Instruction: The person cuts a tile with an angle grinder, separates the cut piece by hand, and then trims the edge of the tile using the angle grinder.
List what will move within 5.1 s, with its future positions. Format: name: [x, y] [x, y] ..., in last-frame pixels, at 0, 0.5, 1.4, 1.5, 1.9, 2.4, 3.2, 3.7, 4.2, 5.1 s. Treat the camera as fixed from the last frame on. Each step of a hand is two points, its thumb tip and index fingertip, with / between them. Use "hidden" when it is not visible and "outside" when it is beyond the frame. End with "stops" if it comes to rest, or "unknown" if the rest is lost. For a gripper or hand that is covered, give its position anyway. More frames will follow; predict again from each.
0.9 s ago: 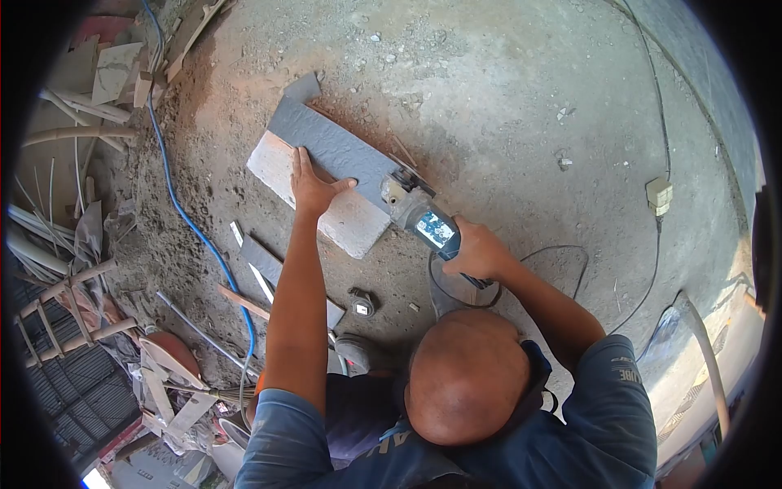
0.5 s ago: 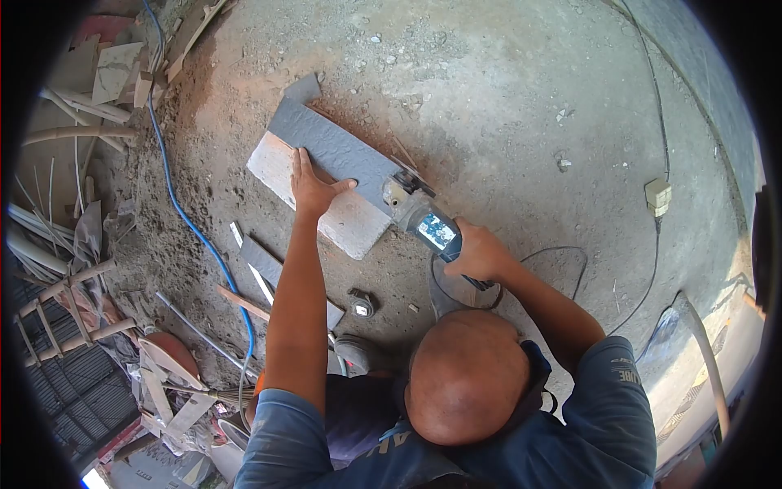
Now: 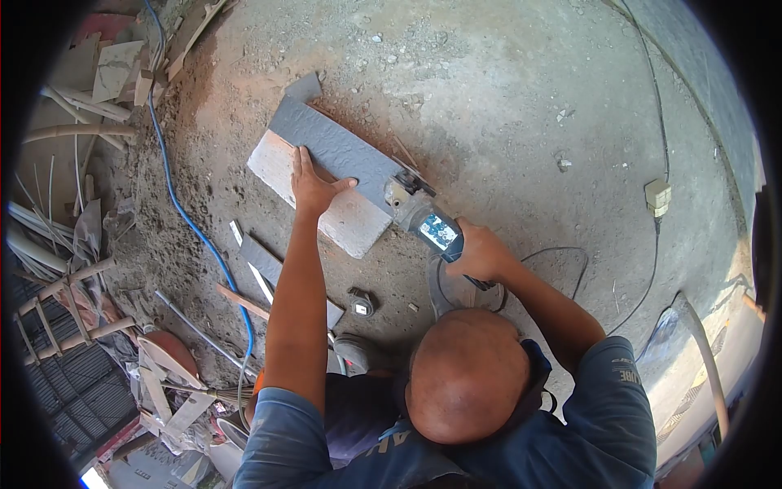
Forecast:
angle grinder: [429, 224] [430, 224] [432, 225] [434, 226] [434, 226] [434, 220] [494, 191] [499, 194] [497, 194] [509, 197]
long dark grey tile: hidden hidden hidden hidden hidden [343, 152] [333, 156] [324, 166] [318, 162] [333, 162]
right hand: [452, 267]/[459, 232] [452, 268]/[461, 234] [454, 270]/[463, 236] [455, 270]/[464, 236] [454, 270]/[462, 235] [454, 268]/[459, 231] [491, 245]/[502, 213] [493, 245]/[503, 214] [491, 247]/[499, 214] [498, 251]/[509, 220]

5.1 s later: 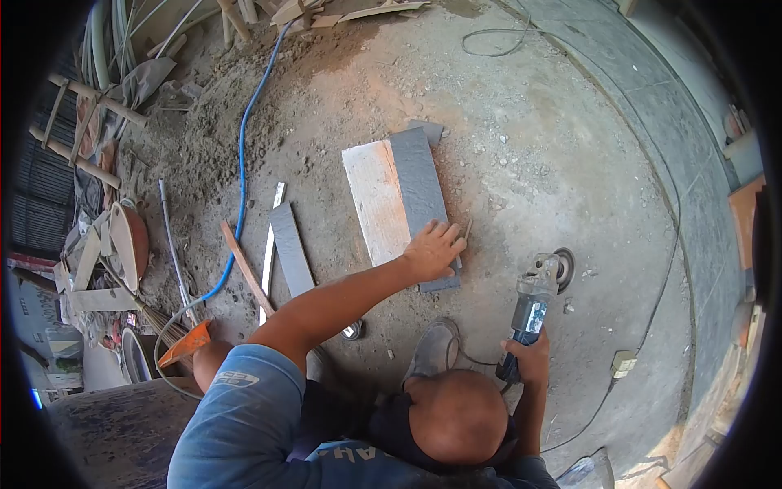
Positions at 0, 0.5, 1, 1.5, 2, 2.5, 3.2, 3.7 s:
long dark grey tile: [423, 205] [427, 209] [422, 205] [422, 185] [423, 217] [395, 237] [388, 199] [389, 214]
left hand: [448, 274]/[461, 252] [407, 274]/[453, 245] [412, 249]/[443, 233] [445, 153]/[424, 138] [417, 169]/[410, 177] [390, 177]/[397, 189] [431, 244]/[415, 226] [419, 260]/[417, 236]

